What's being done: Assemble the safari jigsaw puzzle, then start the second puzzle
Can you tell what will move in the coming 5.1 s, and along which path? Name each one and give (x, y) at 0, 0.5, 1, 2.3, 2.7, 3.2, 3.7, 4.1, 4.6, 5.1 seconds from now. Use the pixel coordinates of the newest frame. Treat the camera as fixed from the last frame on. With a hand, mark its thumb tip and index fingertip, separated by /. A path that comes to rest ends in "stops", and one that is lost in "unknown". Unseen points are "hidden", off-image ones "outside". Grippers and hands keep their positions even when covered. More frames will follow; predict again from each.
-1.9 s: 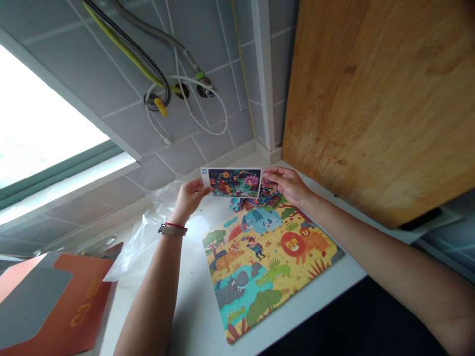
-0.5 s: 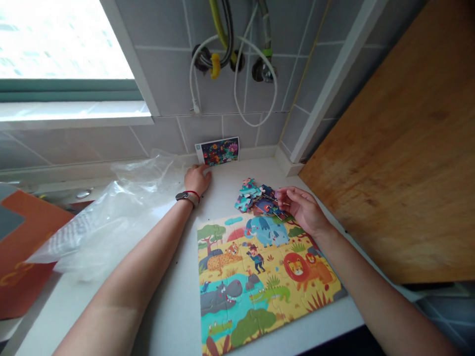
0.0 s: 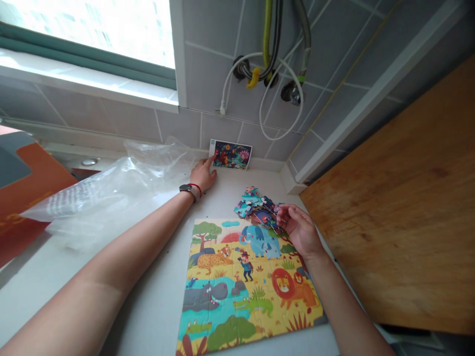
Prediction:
purple puzzle piece: hidden hidden (264, 222) (258, 221) (258, 221) (259, 221) (260, 219) (261, 219) (255, 235) (230, 241)
teal puzzle piece: hidden hidden hidden hidden hidden hidden (243, 199) (237, 200) (220, 244) (211, 244)
left hand: (214, 171)/(215, 156) (219, 168)/(223, 162) (243, 220)/(252, 203) (218, 164)/(217, 153) (216, 162)/(215, 153) (238, 175)/(231, 156) (241, 210)/(250, 192) (239, 213)/(249, 185) (224, 256)/(234, 226) (221, 259)/(227, 225)
right hand: (288, 209)/(282, 208) (296, 205)/(292, 207) (261, 229)/(258, 220) (261, 227)/(256, 223) (261, 226)/(256, 222) (263, 225)/(257, 222) (265, 222)/(260, 221) (268, 221)/(262, 221) (252, 237)/(247, 233) (220, 255)/(226, 232)

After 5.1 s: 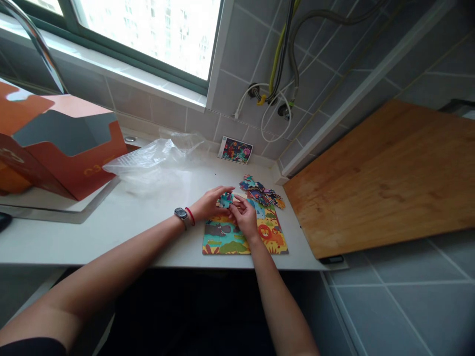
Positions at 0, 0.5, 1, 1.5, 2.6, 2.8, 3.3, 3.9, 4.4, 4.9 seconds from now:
teal and purple puzzle piece: hidden hidden hidden (232, 200) (243, 199) (242, 197) (235, 190) (234, 190) stops
left hand: (229, 210)/(235, 190) (226, 208)/(232, 196) (226, 208)/(233, 190) (229, 208)/(233, 194) (219, 199)/(228, 187) (223, 199)/(227, 193) (219, 191)/(221, 187) (224, 190)/(222, 184) (227, 197)/(226, 189) (227, 194)/(223, 187)
right hand: (230, 205)/(233, 197) (238, 204)/(238, 205) (231, 206)/(233, 200) (235, 206)/(238, 202) (246, 201)/(246, 198) (245, 201)/(244, 196) (239, 206)/(236, 195) (237, 208)/(234, 196) stops

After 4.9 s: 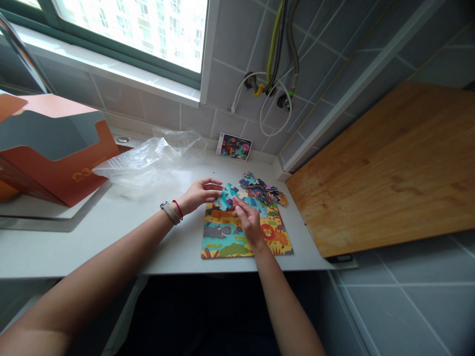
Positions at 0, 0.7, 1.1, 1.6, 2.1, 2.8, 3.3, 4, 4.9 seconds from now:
pile of loose puzzle pieces: (262, 190) (262, 190) (262, 190) (262, 190) (256, 187) (255, 183) (257, 184) (277, 191) (277, 191)
teal puzzle piece: (221, 201) (221, 202) (203, 187) (200, 179) (188, 183) stops
teal and purple puzzle piece: (230, 192) (229, 192) (210, 180) hidden hidden hidden (209, 186) (209, 186) hidden
left hand: (225, 193)/(221, 186) (224, 193)/(221, 186) (207, 181)/(205, 177) (203, 181)/(205, 175) (210, 188)/(211, 181) (212, 189)/(213, 185) (218, 195)/(223, 192) (220, 193)/(221, 192) (221, 177)/(222, 174)
right hand: (236, 206)/(232, 196) (235, 208)/(229, 198) (229, 210)/(223, 209) (229, 209)/(224, 211) (253, 199)/(262, 183) (253, 188)/(252, 178) (256, 180)/(254, 172) (243, 186)/(244, 177) (241, 185)/(242, 178)

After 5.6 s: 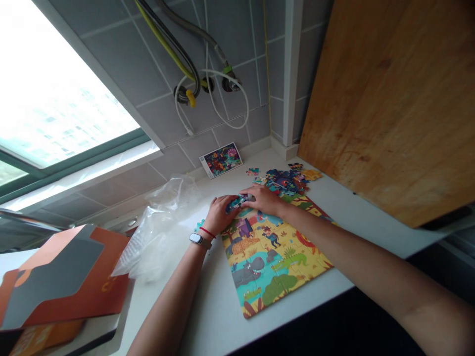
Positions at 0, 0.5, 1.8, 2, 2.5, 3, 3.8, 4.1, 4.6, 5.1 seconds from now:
blue patterned puzzle piece: (239, 202) (228, 203) hidden hidden hidden hidden hidden hidden hidden hidden
teal and white puzzle piece: hidden hidden hidden (256, 185) (257, 187) (252, 188) (230, 206) (218, 205) (214, 206) (226, 208)
left hand: (240, 208)/(239, 199) (224, 205)/(229, 198) (239, 209)/(241, 199) (232, 206)/(238, 204) (229, 206)/(233, 201) (231, 206)/(232, 196) (234, 213)/(234, 198) (222, 210)/(223, 198) (219, 214)/(219, 199) (229, 213)/(229, 202)
right hand: (242, 205)/(237, 194) (250, 198)/(246, 183) (245, 200)/(239, 193) (254, 189)/(248, 178) (258, 190)/(255, 182) (252, 193)/(250, 183) (240, 217)/(232, 201) (242, 213)/(235, 199) (243, 208)/(240, 199) (267, 185)/(270, 174)

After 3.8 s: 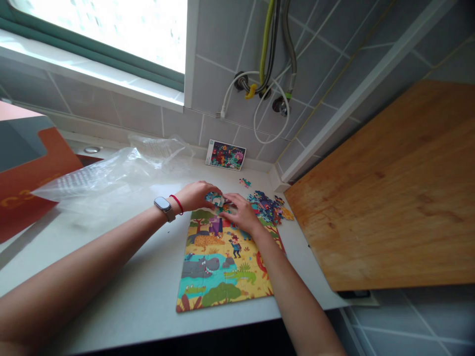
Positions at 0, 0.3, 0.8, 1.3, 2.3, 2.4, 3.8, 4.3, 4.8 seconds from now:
teal and white puzzle piece: (216, 199) (205, 192) (200, 190) (214, 199) (214, 199) hidden hidden hidden hidden
dark blue puzzle piece: hidden hidden hidden hidden (243, 186) (231, 189) (230, 196) (233, 194) (279, 181)
left hand: (213, 207)/(220, 194) (205, 198)/(210, 188) (200, 200)/(206, 187) (212, 204)/(216, 195) (219, 191)/(220, 185) (220, 187)/(222, 180) (229, 199)/(221, 196) (216, 195)/(207, 193) (211, 190)/(212, 185)
right hand: (219, 214)/(220, 196) (221, 212)/(222, 196) (224, 208)/(225, 198) (252, 201)/(259, 193) (243, 195)/(244, 187) (232, 199)/(232, 189) (229, 199)/(232, 198) (232, 198)/(236, 199) (281, 184)/(284, 184)

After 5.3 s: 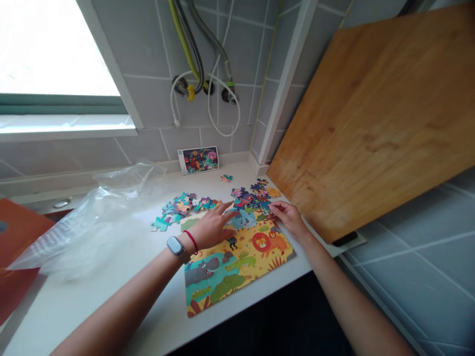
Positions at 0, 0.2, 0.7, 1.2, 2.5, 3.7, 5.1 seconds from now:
pile of loose puzzle pieces: (252, 196) (252, 196) (261, 189) (259, 191) (257, 188) (247, 189) (247, 189)
dark blue puzzle piece: (266, 208) (273, 200) (271, 211) (265, 211) (263, 208) (258, 202) (258, 205)
left hand: (234, 229)/(239, 213) (256, 218)/(257, 200) (251, 194)/(255, 187) (255, 195)/(257, 187) (261, 193)/(251, 190) (189, 287)/(182, 272) (189, 293)/(182, 273)
right hand: (269, 207)/(269, 208) (278, 201)/(275, 203) (267, 212)/(264, 212) (264, 215)/(260, 210) (263, 214)/(260, 208) (261, 213)/(257, 200) (263, 212)/(258, 205)

